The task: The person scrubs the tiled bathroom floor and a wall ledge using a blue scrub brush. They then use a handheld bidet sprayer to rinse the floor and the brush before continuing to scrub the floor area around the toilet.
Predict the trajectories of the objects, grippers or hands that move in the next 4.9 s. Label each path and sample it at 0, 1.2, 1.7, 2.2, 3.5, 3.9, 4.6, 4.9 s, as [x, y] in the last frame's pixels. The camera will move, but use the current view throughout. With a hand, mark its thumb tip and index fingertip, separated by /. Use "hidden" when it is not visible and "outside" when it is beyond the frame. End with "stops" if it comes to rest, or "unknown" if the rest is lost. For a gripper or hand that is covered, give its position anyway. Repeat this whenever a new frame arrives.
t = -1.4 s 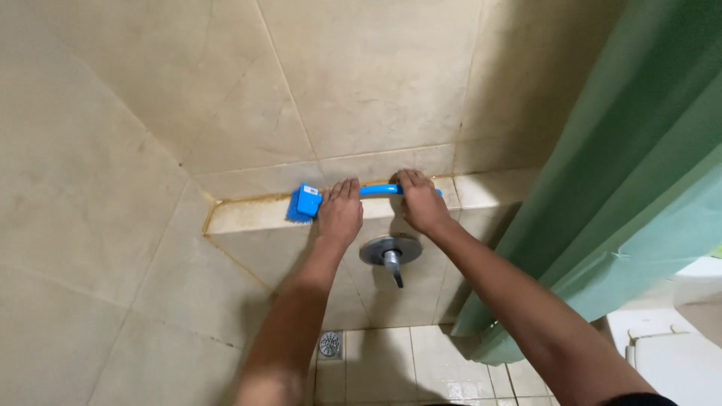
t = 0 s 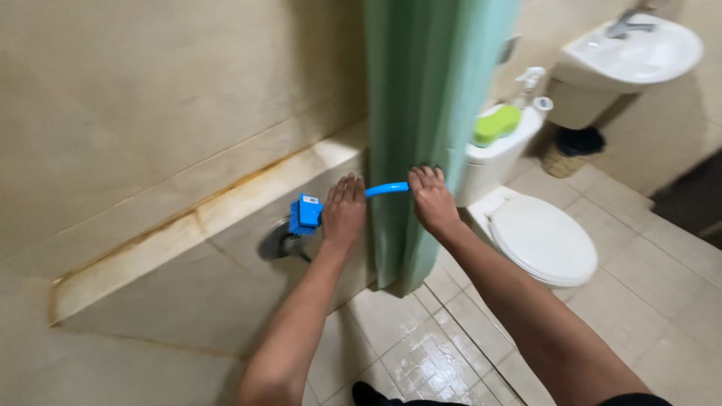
blue scrub brush: [370, 192] outside outside outside outside outside outside [700, 367]
left hand: [359, 196]/[360, 176] outside outside outside outside outside outside [698, 361]/[698, 363]
right hand: [420, 190]/[412, 173] outside outside outside outside outside outside [697, 383]/[683, 376]

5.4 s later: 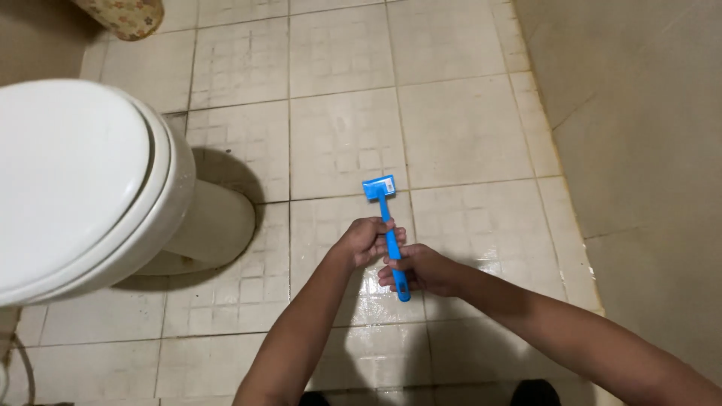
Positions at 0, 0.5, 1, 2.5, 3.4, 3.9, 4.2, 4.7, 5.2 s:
blue scrub brush: [390, 236] [391, 296] [387, 257] [390, 244] [380, 252] [379, 291] [377, 286] [378, 284] [385, 272]
left hand: [388, 221]/[395, 223] [390, 277]/[395, 280] [384, 245]/[390, 245] [387, 229]/[393, 232] [377, 237]/[382, 240] [377, 276]/[384, 281] [376, 271]/[382, 275] [375, 270]/[381, 272] [382, 260]/[390, 261]
right hand: [389, 260]/[385, 261] [391, 319]/[387, 326] [391, 282]/[385, 288] [388, 269]/[384, 275] [382, 282]/[377, 287] [382, 330]/[377, 333] [380, 322]/[375, 325] [382, 320]/[381, 329] [389, 308]/[387, 317]

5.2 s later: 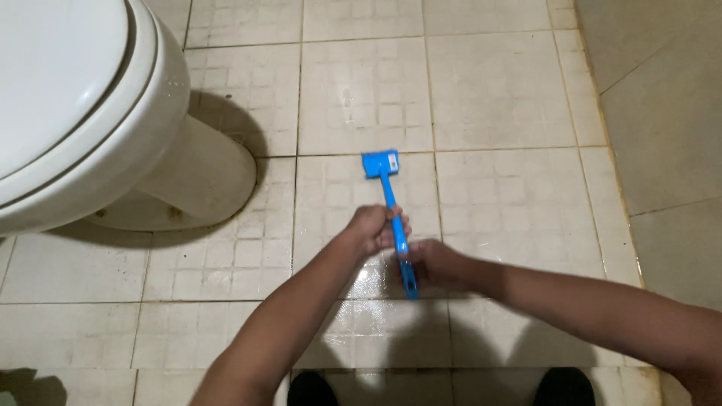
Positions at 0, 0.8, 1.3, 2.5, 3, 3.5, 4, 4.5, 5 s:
blue scrub brush: [396, 222] [417, 240] [419, 265] [424, 239] [422, 215] [428, 242] [436, 226] [440, 218] [440, 258]
left hand: [394, 211]/[401, 213] [417, 227]/[424, 233] [418, 246]/[426, 252] [422, 220]/[428, 228] [419, 200]/[426, 205] [428, 223]/[431, 232] [434, 205]/[440, 214] [436, 196]/[442, 200] [438, 232]/[443, 240]
right hand: [399, 259]/[395, 268] [415, 277]/[411, 284] [416, 300]/[413, 307] [423, 272]/[418, 279] [424, 255]/[418, 252] [424, 281]/[416, 279] [439, 251]/[432, 263] [444, 237]/[435, 251] [443, 282]/[439, 294]

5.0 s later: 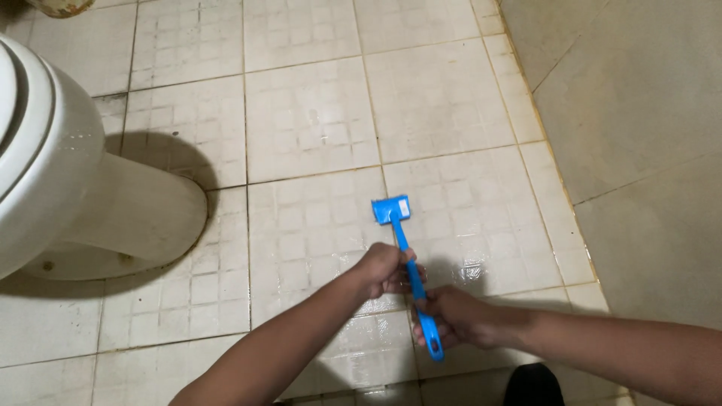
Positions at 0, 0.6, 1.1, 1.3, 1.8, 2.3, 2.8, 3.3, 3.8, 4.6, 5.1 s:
blue scrub brush: [413, 274] [378, 229] [368, 292] [349, 245] [360, 302] [344, 230] [354, 273] [343, 238] [352, 228] [356, 271] [354, 264]
left hand: [409, 248]/[415, 256] [374, 206]/[380, 214] [364, 271]/[373, 273] [344, 228]/[352, 233] [350, 276]/[359, 281] [338, 211]/[346, 215] [345, 252]/[356, 256] [335, 224]/[345, 226] [343, 210]/[353, 216] [349, 251]/[357, 257] [347, 242]/[354, 247]
right hand: [418, 298]/[415, 311] [380, 248]/[374, 261] [374, 315]/[375, 329] [353, 268]/[352, 281] [367, 329]/[366, 346] [349, 257]/[344, 263] [363, 301]/[360, 308] [353, 265]/[351, 274] [354, 257]/[351, 266] [365, 303]/[361, 309] [368, 292]/[364, 300]

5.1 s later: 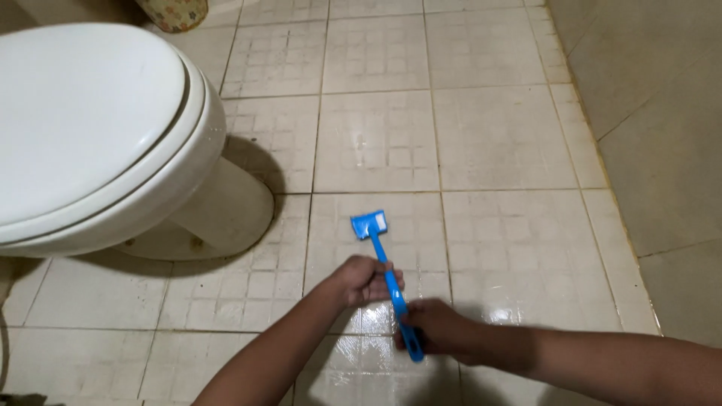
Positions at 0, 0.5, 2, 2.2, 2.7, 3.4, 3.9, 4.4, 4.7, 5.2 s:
blue scrub brush: [391, 283] [380, 242] [380, 279] [382, 271] [367, 270] [357, 263] [361, 251] [379, 296] [383, 252] [388, 261]
left hand: [387, 260]/[393, 266] [375, 227]/[383, 233] [376, 260]/[382, 263] [376, 252]/[382, 255] [361, 250]/[368, 251] [352, 243]/[358, 246] [360, 233]/[365, 237] [375, 272]/[381, 278] [379, 235]/[386, 237] [386, 242]/[388, 249]
right hand: [404, 314]/[398, 322] [391, 271]/[386, 278] [391, 315]/[386, 319] [390, 304]/[386, 311] [376, 298]/[373, 303] [364, 295]/[364, 299] [365, 283]/[365, 287] [389, 330]/[377, 325] [386, 283]/[381, 287] [400, 295]/[396, 300]

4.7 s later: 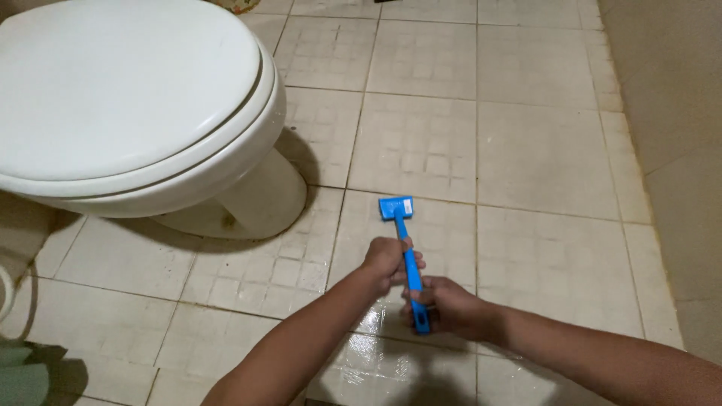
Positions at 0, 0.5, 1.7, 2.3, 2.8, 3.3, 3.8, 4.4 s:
blue scrub brush: [410, 262] [414, 272] [402, 276] [388, 291] [369, 252] [399, 293] [404, 297] [393, 267]
left hand: [406, 244]/[412, 247] [412, 252]/[414, 259] [398, 259]/[405, 262] [380, 266]/[385, 269] [366, 232]/[372, 235] [397, 274]/[402, 276] [402, 271]/[406, 276] [391, 249]/[395, 254]
right hand: [411, 293]/[404, 296] [422, 308]/[418, 311] [412, 309]/[407, 314] [399, 319]/[395, 324] [376, 279]/[372, 287] [407, 334]/[400, 336] [409, 331]/[403, 333] [397, 304]/[392, 308]

